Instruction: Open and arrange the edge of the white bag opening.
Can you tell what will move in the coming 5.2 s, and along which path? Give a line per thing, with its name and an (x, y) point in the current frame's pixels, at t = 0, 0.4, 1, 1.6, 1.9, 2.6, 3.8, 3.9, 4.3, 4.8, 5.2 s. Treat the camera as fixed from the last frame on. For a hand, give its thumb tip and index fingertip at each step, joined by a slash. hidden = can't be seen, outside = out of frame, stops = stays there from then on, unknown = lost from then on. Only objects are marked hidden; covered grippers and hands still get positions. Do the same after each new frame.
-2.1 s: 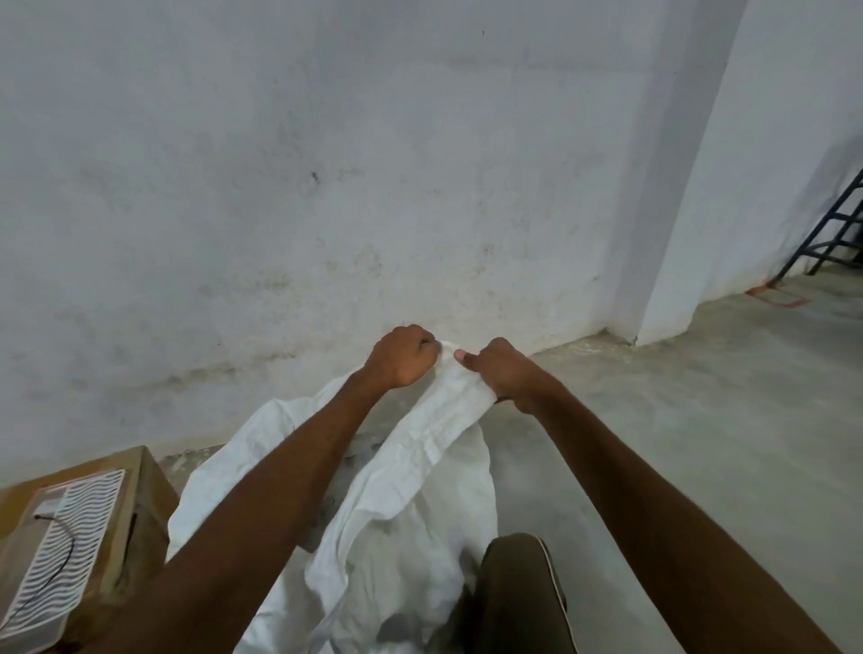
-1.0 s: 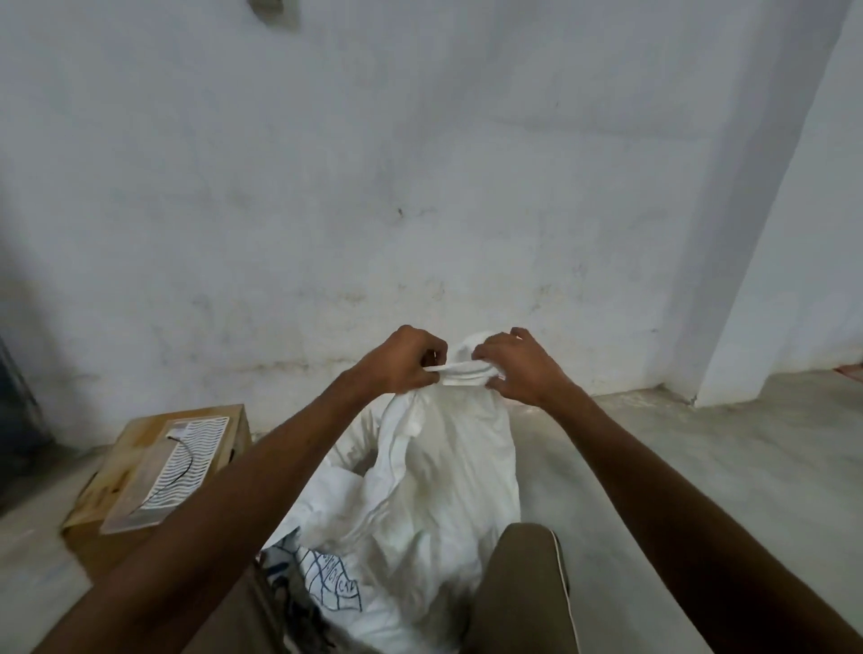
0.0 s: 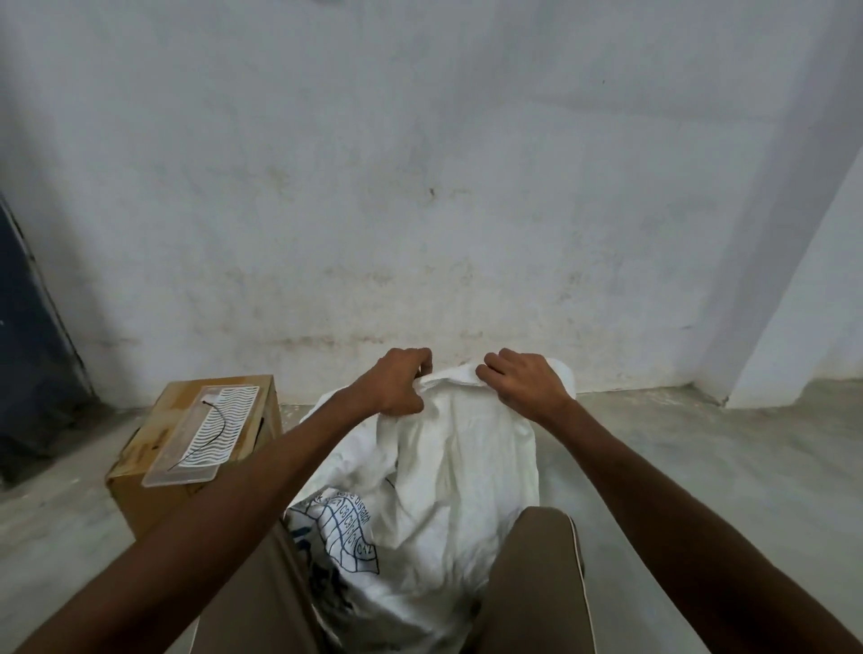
large white woven sack: (425, 499) (423, 504) (420, 511) (418, 516) (424, 513) (418, 513) (410, 509) stops
left hand: (415, 404)/(424, 380) (399, 392)/(414, 377) (406, 396)/(410, 382) (397, 420)/(396, 407) (395, 418)/(403, 413) (357, 435)/(360, 426) (369, 425)/(364, 429) (373, 418)/(366, 431) (368, 447)/(371, 439) (338, 401)/(347, 387) (354, 429)/(360, 413)
right hand: (514, 380)/(495, 378) (468, 401)/(469, 380) (453, 404)/(452, 371) (478, 407)/(465, 388) (450, 413)/(452, 401) (464, 404)/(449, 394) (434, 416)/(421, 406) (435, 415)/(423, 405) (438, 411)/(425, 403) (434, 404)/(425, 396) (434, 403)/(423, 388)

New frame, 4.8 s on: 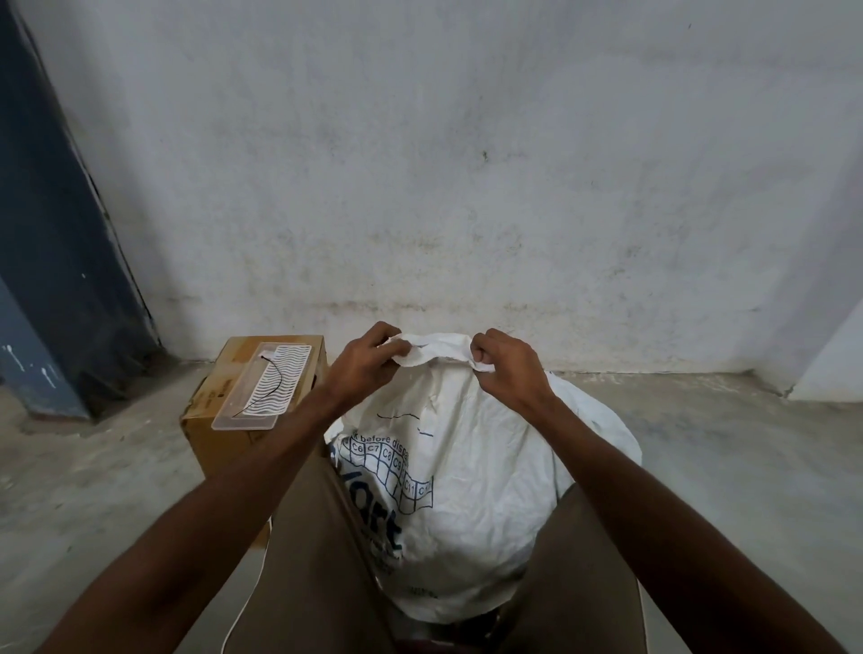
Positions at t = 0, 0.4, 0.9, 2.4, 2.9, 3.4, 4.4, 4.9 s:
large white woven sack: (461, 469) (462, 474) (458, 472) (467, 472) (464, 457) (470, 455) (469, 438) (469, 442)
left hand: (394, 362)/(404, 348) (409, 390)/(414, 375) (394, 362)/(402, 334) (444, 467)/(451, 409) (453, 430)/(449, 424) (440, 357)/(437, 358) (461, 320)/(453, 328) (480, 333)/(475, 344)
right hand: (488, 371)/(481, 363) (489, 370)/(478, 354) (462, 401)/(461, 382) (491, 463)/(475, 434) (480, 392)/(483, 384) (494, 366)/(495, 368) (486, 297)/(496, 321) (510, 320)/(510, 339)

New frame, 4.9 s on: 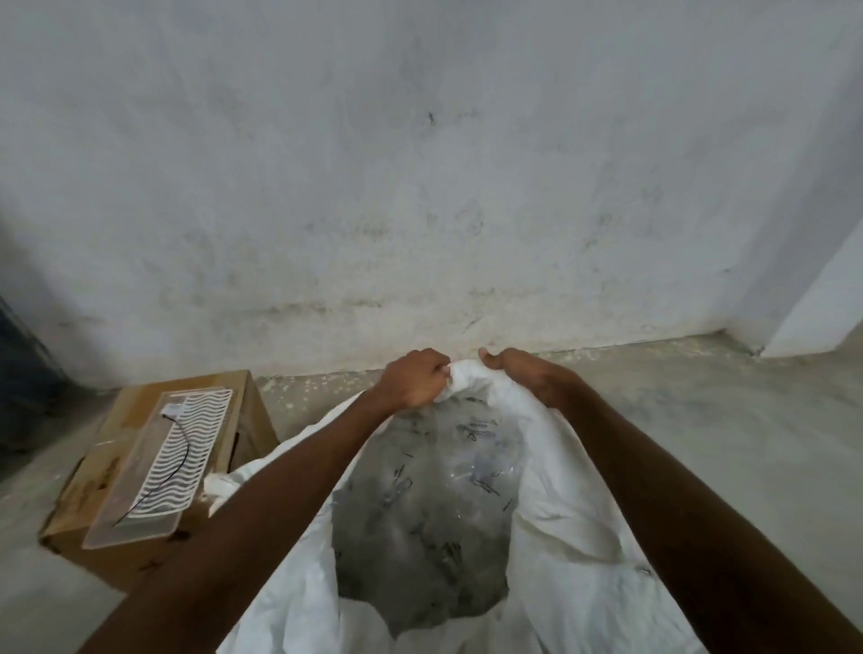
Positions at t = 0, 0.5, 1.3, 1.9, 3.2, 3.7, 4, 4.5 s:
large white woven sack: (438, 526) (443, 522) (452, 524) (462, 517) (446, 525) (446, 529) (455, 539) (441, 593)
left hand: (440, 370)/(435, 386) (480, 379)/(487, 391) (512, 368)/(498, 387) (556, 374)/(537, 389) (559, 385)/(552, 402) (572, 394)/(561, 412) (592, 401)/(582, 388) (488, 470)/(494, 432)
right hand: (477, 354)/(479, 372) (502, 356)/(498, 382) (533, 358)/(536, 404) (577, 370)/(582, 398) (581, 403)/(599, 433) (584, 406)/(599, 440) (604, 386)/(584, 414) (580, 427)/(558, 419)

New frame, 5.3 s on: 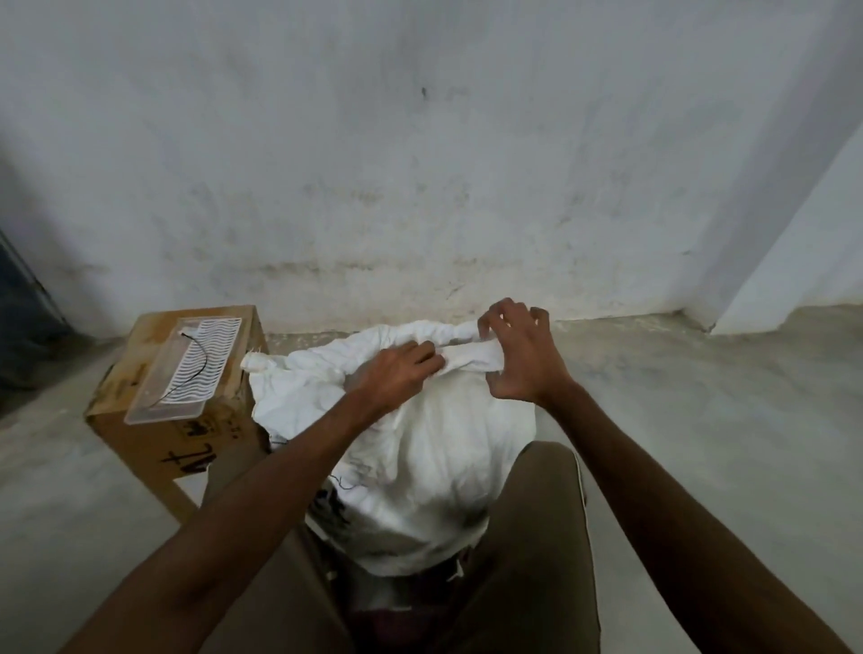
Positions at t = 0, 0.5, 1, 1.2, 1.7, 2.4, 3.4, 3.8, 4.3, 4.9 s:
large white woven sack: (402, 445) (411, 441) (409, 436) (404, 438) (405, 428) stops
left hand: (410, 369)/(434, 364) (426, 420)/(428, 344) (398, 360)/(425, 345) (415, 388)/(418, 342) (373, 375)/(382, 378) (377, 433)/(374, 412) (355, 431)/(363, 446) (361, 473)/(370, 421) (349, 455)/(353, 459) (315, 411)/(291, 431)
right hand: (492, 371)/(487, 335) (477, 374)/(468, 349) (436, 381)/(434, 354) (440, 369)/(432, 359) (404, 411)/(401, 369) (423, 419)/(410, 402) (383, 474)/(387, 420) (401, 467)/(393, 448) (372, 482)/(383, 449) (377, 481)/(379, 464)

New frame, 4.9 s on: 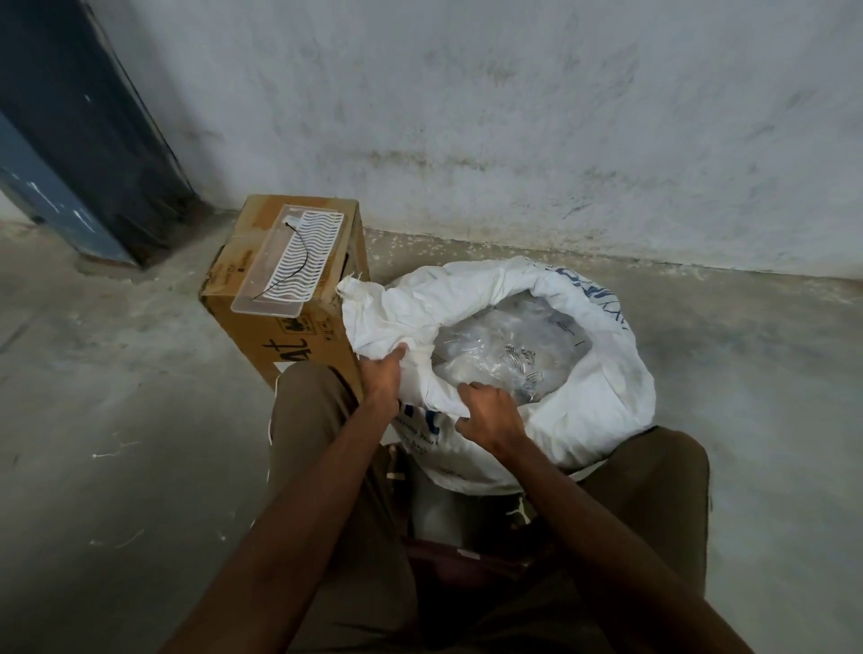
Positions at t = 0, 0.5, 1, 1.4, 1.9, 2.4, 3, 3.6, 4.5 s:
left hand: (410, 337)/(382, 348) (407, 341)/(422, 352) (408, 318)/(377, 329) (372, 325)/(389, 334) (422, 344)/(364, 328) (399, 323)/(416, 330) (406, 339)/(400, 342) (403, 317)/(406, 313) (439, 318)/(407, 270)
right hand: (463, 423)/(468, 405) (475, 420)/(484, 404) (475, 417)/(479, 402) (473, 417)/(477, 403) (470, 424)/(473, 408) (476, 424)/(480, 408) (475, 427)/(477, 410) (457, 418)/(470, 404) (449, 281)/(450, 275)

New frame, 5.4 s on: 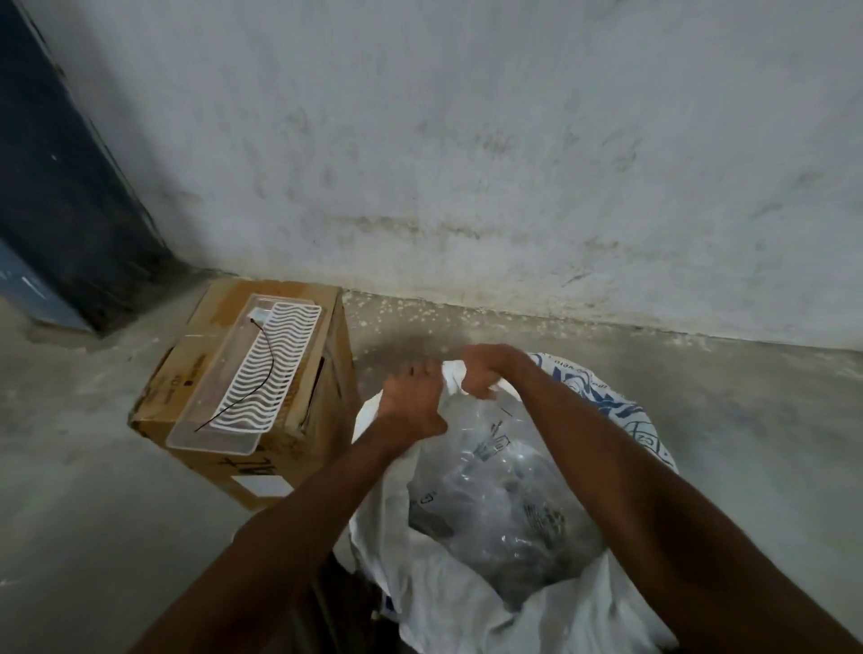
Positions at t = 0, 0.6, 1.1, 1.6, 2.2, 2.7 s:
large white woven sack: (506, 512) (510, 503) (523, 511) (519, 508) (521, 505) (523, 540)
left hand: (437, 417)/(428, 369) (479, 387)/(474, 335) (511, 346)/(500, 356) (554, 347)/(536, 369) (433, 441)/(431, 386) (485, 582)/(430, 456)
right hand: (491, 399)/(486, 394) (509, 382)/(521, 360) (545, 388)/(565, 386) (598, 343)/(583, 376) (605, 469)/(617, 437) (558, 603)/(618, 492)

